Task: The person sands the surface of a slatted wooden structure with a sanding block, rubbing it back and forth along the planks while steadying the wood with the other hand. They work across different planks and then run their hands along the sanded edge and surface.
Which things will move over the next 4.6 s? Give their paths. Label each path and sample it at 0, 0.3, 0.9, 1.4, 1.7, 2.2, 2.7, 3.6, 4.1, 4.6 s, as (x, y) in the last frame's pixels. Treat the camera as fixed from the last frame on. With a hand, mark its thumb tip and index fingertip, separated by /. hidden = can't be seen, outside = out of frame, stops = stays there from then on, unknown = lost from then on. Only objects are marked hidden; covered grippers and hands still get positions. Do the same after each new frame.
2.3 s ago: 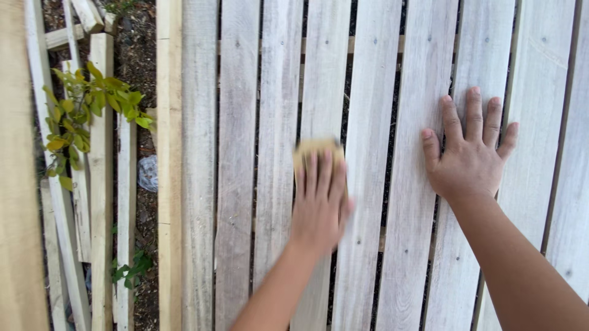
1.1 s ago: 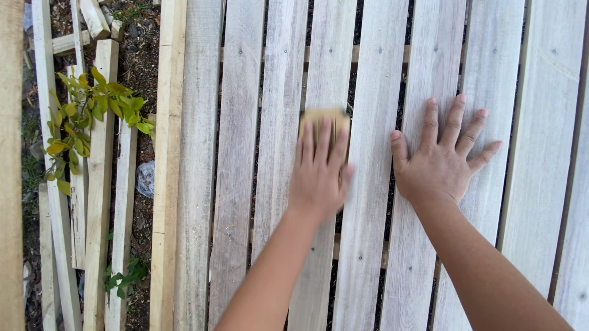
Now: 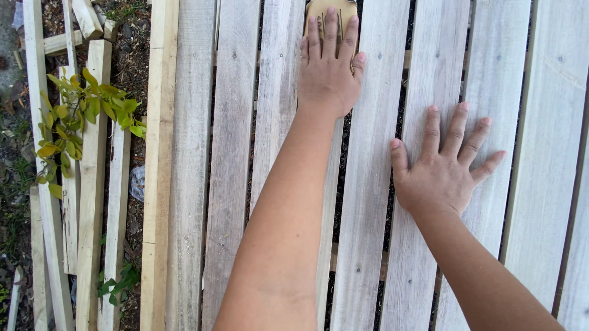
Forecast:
tan sanding block: (329, 32) (313, 215) (327, 43) (315, 183) (328, 37) (313, 213) (324, 98) (325, 127) (324, 105) (314, 217)
left hand: (363, 54)/(352, 16) (346, 231)/(336, 190) (358, 67)/(347, 28) (345, 204)/(340, 166) (361, 61)/(351, 23) (343, 234)/(330, 192) (359, 123)/(350, 84) (360, 147)/(345, 109) (356, 124)/(342, 85) (344, 241)/(336, 200)

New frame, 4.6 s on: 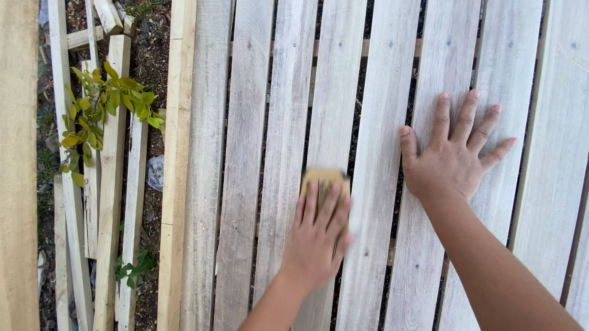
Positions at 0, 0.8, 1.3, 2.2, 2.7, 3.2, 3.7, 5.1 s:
tan sanding block: (324, 206) (328, 195) (344, 58) (343, 64) (329, 166) (326, 180) (340, 85) (319, 207)
left hand: (353, 230)/(347, 190) (359, 217)/(356, 177) (379, 83)/(368, 45) (377, 92)/(364, 54) (362, 187)/(356, 147) (360, 204)/(353, 165) (375, 107)/(365, 68) (346, 227)/(341, 190)
right hand: (407, 129)/(446, 96) (409, 136)/(443, 104) (408, 138)/(431, 106) (406, 140)/(427, 109) (404, 143)/(426, 112) (406, 147)/(425, 118) (406, 147)/(426, 116) (400, 141)/(421, 110)

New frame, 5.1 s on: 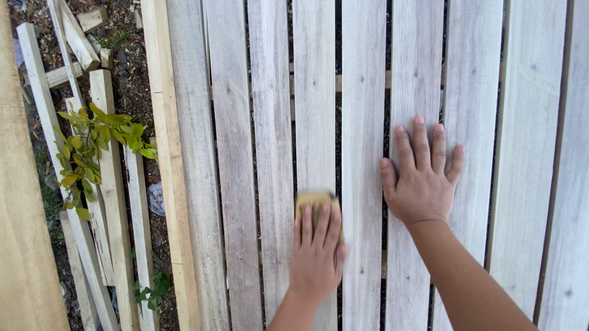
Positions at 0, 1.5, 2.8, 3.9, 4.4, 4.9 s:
tan sanding block: (318, 228) (283, 228) (281, 69) (280, 179) (280, 71) (284, 249)
left hand: (345, 244)/(336, 210) (309, 244)/(303, 212) (313, 91)/(301, 58) (307, 199)/(296, 164) (310, 95)/(298, 61) (313, 264)/(303, 230)
right hand: (385, 161)/(402, 129) (345, 151)/(368, 118) stops

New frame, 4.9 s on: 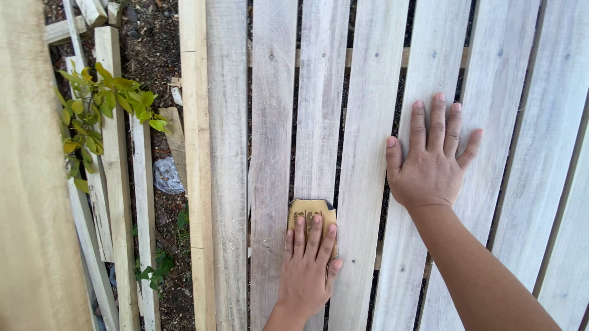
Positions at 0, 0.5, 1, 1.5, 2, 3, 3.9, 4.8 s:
tan sanding block: (311, 237) (326, 33) (318, 203) (326, 85) (327, 130) (326, 33) (327, 40) (329, 36)
left hand: (342, 255)/(333, 219) (360, 64)/(353, 23) (350, 223)/(339, 186) (358, 119)/(350, 79) (358, 156)/(352, 119) (360, 64)/(351, 24) (367, 72)/(353, 31) (368, 66)/(353, 23)

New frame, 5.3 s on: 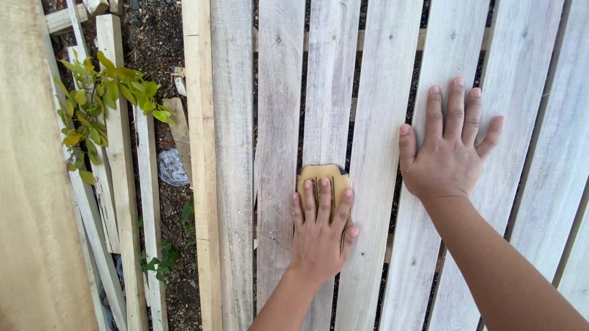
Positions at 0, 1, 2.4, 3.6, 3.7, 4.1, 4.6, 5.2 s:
tan sanding block: (323, 203) (323, 194) (328, 138) (327, 168) (332, 97) (334, 90) (334, 70) (320, 229)
left hand: (359, 224)/(350, 184) (354, 212)/(348, 174) (365, 160)/(358, 117) (364, 184)/(355, 143) (368, 119)/(355, 80) (369, 117)/(359, 73) (375, 87)/(357, 44) (356, 247)/(345, 206)
right hand: (408, 126)/(438, 88) (409, 125)/(439, 88) (408, 95)/(441, 53) stops

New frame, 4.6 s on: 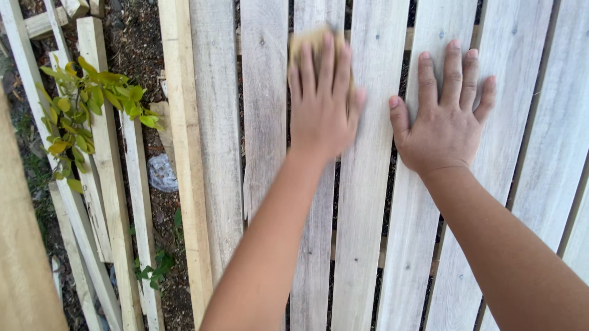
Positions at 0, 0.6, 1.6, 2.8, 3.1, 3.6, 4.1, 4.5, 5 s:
tan sanding block: (320, 70) (312, 232) (311, 239) (323, 77) (322, 50) (314, 164) (315, 119) (316, 127) (315, 178)
left hand: (362, 87)/(343, 42) (348, 249)/(336, 208) (345, 259)/(335, 220) (362, 98)/(345, 57) (363, 76)/(348, 30) (353, 182)/(342, 140) (354, 145)/(340, 102) (352, 147)/(339, 105) (349, 201)/(335, 159)

